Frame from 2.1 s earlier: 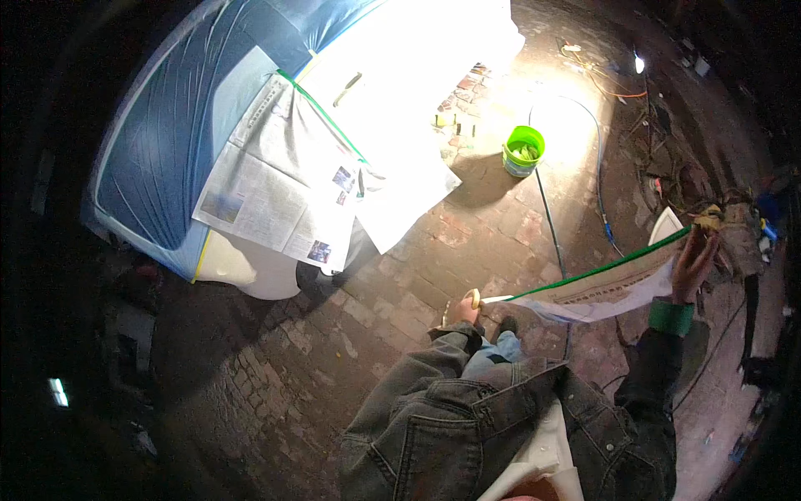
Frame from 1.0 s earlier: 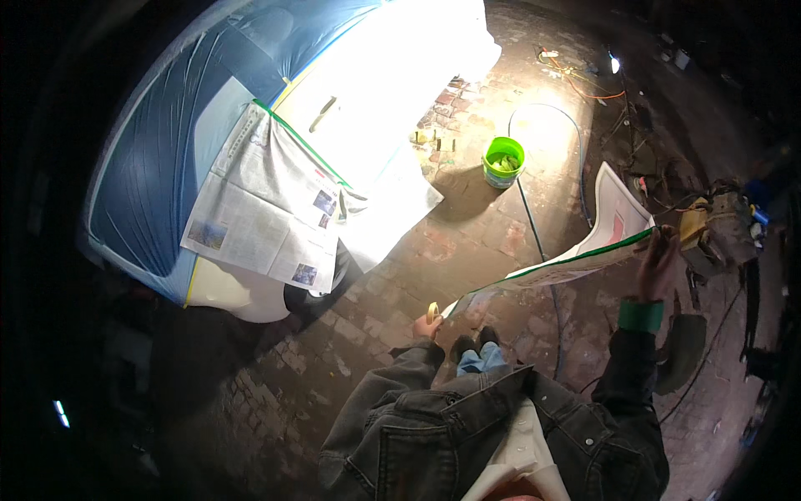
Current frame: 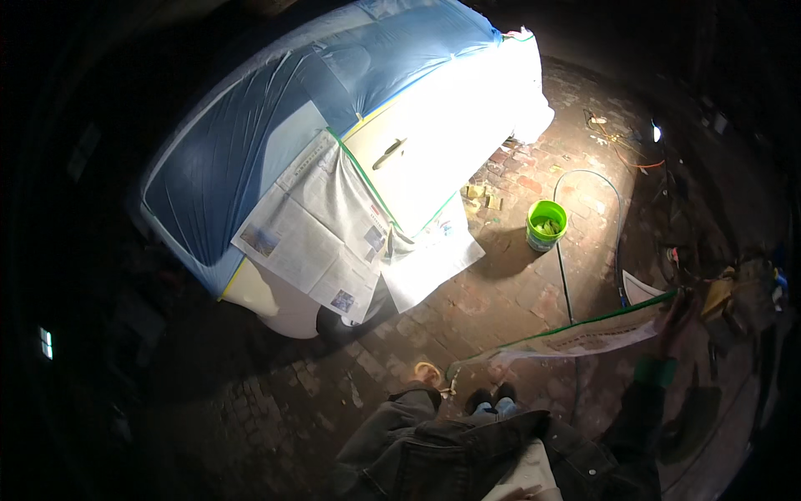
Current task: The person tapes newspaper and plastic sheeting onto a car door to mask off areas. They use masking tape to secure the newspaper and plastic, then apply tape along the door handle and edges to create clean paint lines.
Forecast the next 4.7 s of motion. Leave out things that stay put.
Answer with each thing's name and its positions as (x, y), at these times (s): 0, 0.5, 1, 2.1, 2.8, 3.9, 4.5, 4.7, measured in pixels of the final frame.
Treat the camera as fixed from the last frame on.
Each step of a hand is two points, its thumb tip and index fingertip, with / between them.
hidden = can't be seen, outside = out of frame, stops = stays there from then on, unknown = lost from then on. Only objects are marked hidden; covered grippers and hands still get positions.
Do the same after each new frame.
newspaper sheet edged with green tape: (576, 338) (567, 338) (576, 333) (585, 339) (593, 336) (627, 329) (638, 319) (641, 320)
yellow masking tape roll: (427, 373) (427, 370) (427, 369) (423, 371) (430, 367) (472, 314) (502, 308) (491, 313)
left hand: (429, 363)/(432, 364) (431, 360)/(433, 362) (433, 360)/(434, 361) (434, 366)/(436, 367) (438, 365)/(440, 366) (478, 310)/(486, 312) (503, 305)/(518, 304) (502, 307)/(509, 309)
right hand: (680, 298)/(684, 291) (671, 302)/(678, 292) (671, 303)/(674, 296) (667, 309)/(672, 300) (660, 315)/(670, 302) (670, 317)/(678, 308) (668, 331)/(677, 322) (663, 329)/(674, 318)

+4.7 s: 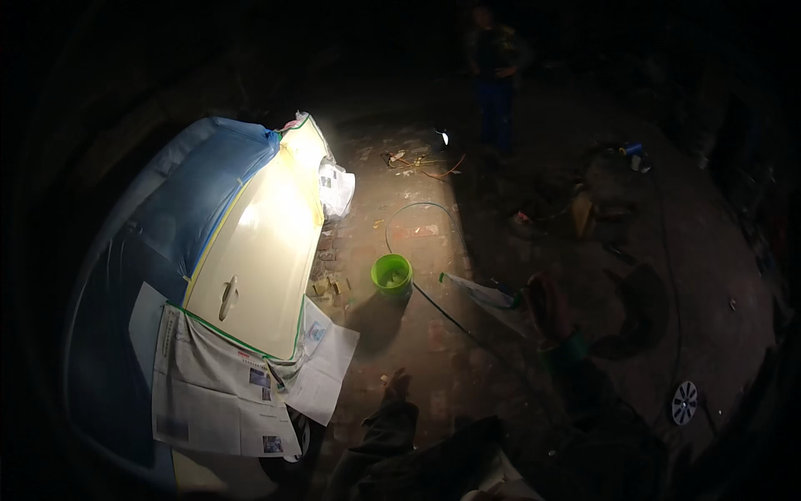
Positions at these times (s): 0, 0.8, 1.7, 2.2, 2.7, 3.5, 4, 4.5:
newspaper sheet edged with green tape: (498, 306) (494, 342) (478, 371) (491, 370) (496, 377) (510, 379) (483, 376) (375, 445)
yellow masking tape roll: (388, 381) (395, 363) (413, 348) (429, 337) (420, 360) (416, 418) (386, 447) outside
left hand: (392, 371)/(401, 368) (408, 360)/(409, 350) (442, 351)/(433, 329) (450, 344)/(451, 335) (435, 360)/(440, 356) (433, 421)/(427, 420) (403, 439)/(401, 443) outside/(279, 500)
right hand: (525, 296)/(528, 280) (522, 296)/(508, 291) (479, 323)/(478, 318) (482, 333)/(480, 326) (490, 335)/(490, 329) (543, 292)/(537, 275) (538, 234)/(538, 226) (404, 343)/(408, 343)

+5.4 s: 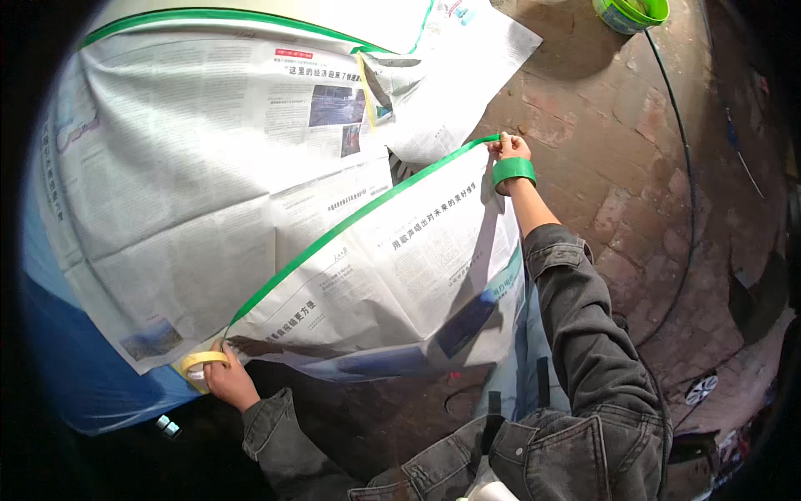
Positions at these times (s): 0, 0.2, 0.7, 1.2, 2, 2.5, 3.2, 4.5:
newspaper sheet edged with green tape: (400, 282) (403, 267) (420, 249) (398, 291) (422, 314) (417, 281) (406, 266) (398, 278)
yellow masking tape roll: (204, 367) (203, 375) (195, 364) (210, 350) (266, 403) (246, 336) (248, 314) (237, 320)
left hand: (222, 344)/(217, 341) (221, 350)/(214, 344) (229, 372)/(218, 363) (241, 374)/(234, 355) (291, 395)/(287, 380) (276, 357)/(276, 320) (273, 337)/(272, 315) (264, 336)/(263, 318)
right hand: (502, 132)/(499, 138) (494, 128)/(491, 134) (501, 135)/(498, 137) (404, 249)/(419, 219) (456, 222)/(454, 223) (466, 166)/(463, 162) (399, 195)/(445, 154) (417, 187)/(413, 177)

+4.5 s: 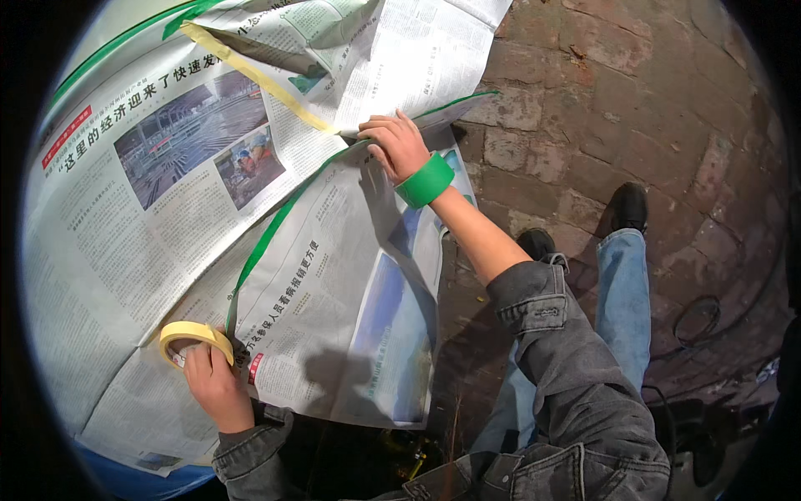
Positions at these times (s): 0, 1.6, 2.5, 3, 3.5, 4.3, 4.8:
newspaper sheet edged with green tape: (350, 269) (376, 243) (360, 279) (362, 281) (350, 278) (349, 248) (349, 248)
yellow masking tape roll: (195, 346) (199, 386) (191, 358) (227, 414) (268, 433) (348, 361) (361, 333)
left hand: (223, 353)/(217, 340) (212, 359)/(198, 345) (214, 351)/(198, 334) (248, 408)/(222, 406) (290, 429)/(253, 425) (348, 376)/(358, 356) (364, 348)/(369, 336)
right hand: (372, 145)/(364, 136) (383, 84)/(400, 70) (306, 226)/(320, 174) (273, 300)/(267, 252) (279, 355)/(262, 323) (340, 323)/(346, 307) (380, 336)/(382, 323)

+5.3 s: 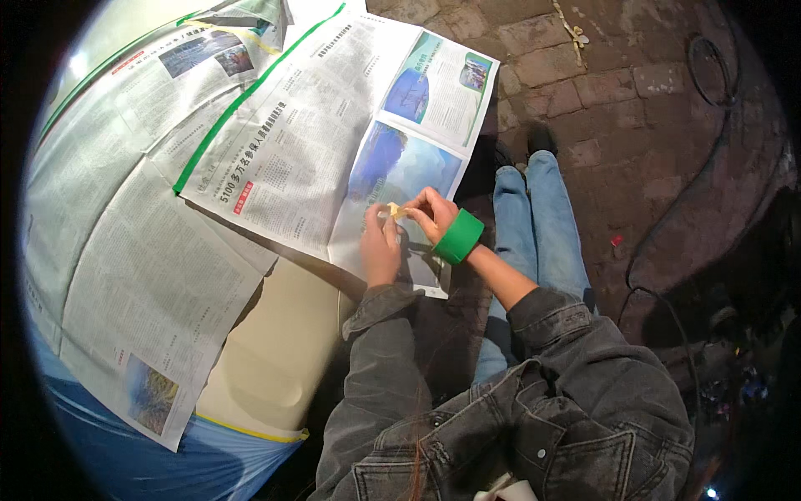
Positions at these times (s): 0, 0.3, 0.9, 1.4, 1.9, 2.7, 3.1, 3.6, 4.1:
yellow masking tape roll: (386, 218) (385, 226) (356, 178) (322, 108) (390, 168) (399, 188) (403, 181) (415, 177) (414, 181)
left hand: (389, 218)/(387, 212) (381, 219)/(384, 216) (352, 170)/(344, 149) (344, 133)/(336, 127) (400, 207)/(400, 194) (398, 222)/(407, 216) (399, 212)/(408, 204) (417, 196)/(431, 165) (420, 195)/(430, 168)
right hand: (409, 210)/(414, 207) (398, 233)/(397, 221) (422, 212)/(429, 213) (394, 238)/(405, 242) (414, 231)/(417, 233) (380, 231)/(387, 251) (408, 229)/(408, 228) (423, 193)/(432, 183) (437, 193)/(440, 191)

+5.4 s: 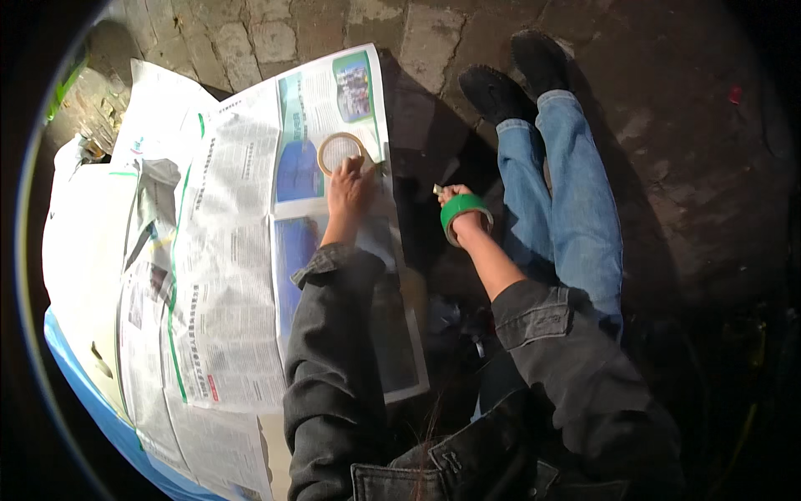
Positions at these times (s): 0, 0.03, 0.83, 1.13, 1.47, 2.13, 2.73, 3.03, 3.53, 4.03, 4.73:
yellow masking tape roll: (342, 155) (343, 155) (383, 173) (381, 170) (379, 182) (415, 205) (365, 297) (280, 293) (170, 238) (131, 211) hidden
left hand: (371, 185)/(372, 165) (372, 186)/(374, 166) (388, 214)/(389, 193) (395, 218)/(392, 197) (395, 225)/(393, 210) (441, 215)/(415, 169) (312, 312)/(291, 279) (237, 333)/(201, 331) (250, 265)/(218, 250) (250, 248)/(218, 237) (234, 238)/(206, 232)
right hand: (441, 188)/(440, 193) (440, 189)/(439, 195) (416, 246)/(418, 244) (403, 244)/(416, 243) (401, 241)/(410, 224) (447, 206)/(441, 175) (395, 296)/(394, 286) (281, 284)/(274, 272) (162, 226)/(155, 216) (119, 200)/(115, 192) unknown

